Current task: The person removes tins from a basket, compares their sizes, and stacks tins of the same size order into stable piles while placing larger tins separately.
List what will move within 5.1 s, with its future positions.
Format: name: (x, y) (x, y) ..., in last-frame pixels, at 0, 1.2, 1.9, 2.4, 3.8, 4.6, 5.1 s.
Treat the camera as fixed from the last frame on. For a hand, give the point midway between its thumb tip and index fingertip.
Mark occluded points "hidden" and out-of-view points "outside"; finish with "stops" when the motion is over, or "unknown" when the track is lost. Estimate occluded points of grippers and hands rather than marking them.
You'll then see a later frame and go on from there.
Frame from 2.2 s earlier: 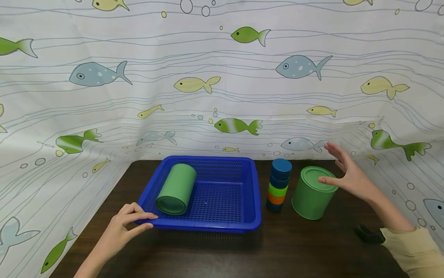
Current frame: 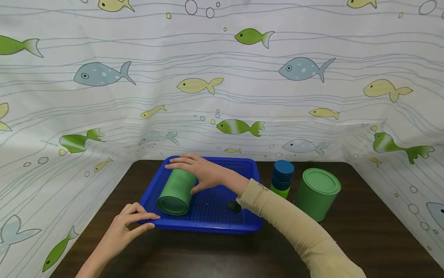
large green lidded tin: (178, 191) (177, 191) (183, 191) (184, 191) (181, 190) (176, 177) (187, 155)
right hand: (174, 182) (168, 206) (171, 209) (173, 208) (167, 202) (168, 175) (180, 149)

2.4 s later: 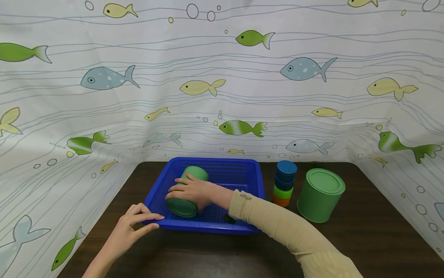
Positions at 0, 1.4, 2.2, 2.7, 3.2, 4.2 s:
large green lidded tin: (187, 192) (185, 190) (180, 178) (189, 156) (215, 137) (302, 123)
right hand: (177, 209) (170, 202) (172, 176) (183, 150) (212, 121) (309, 106)

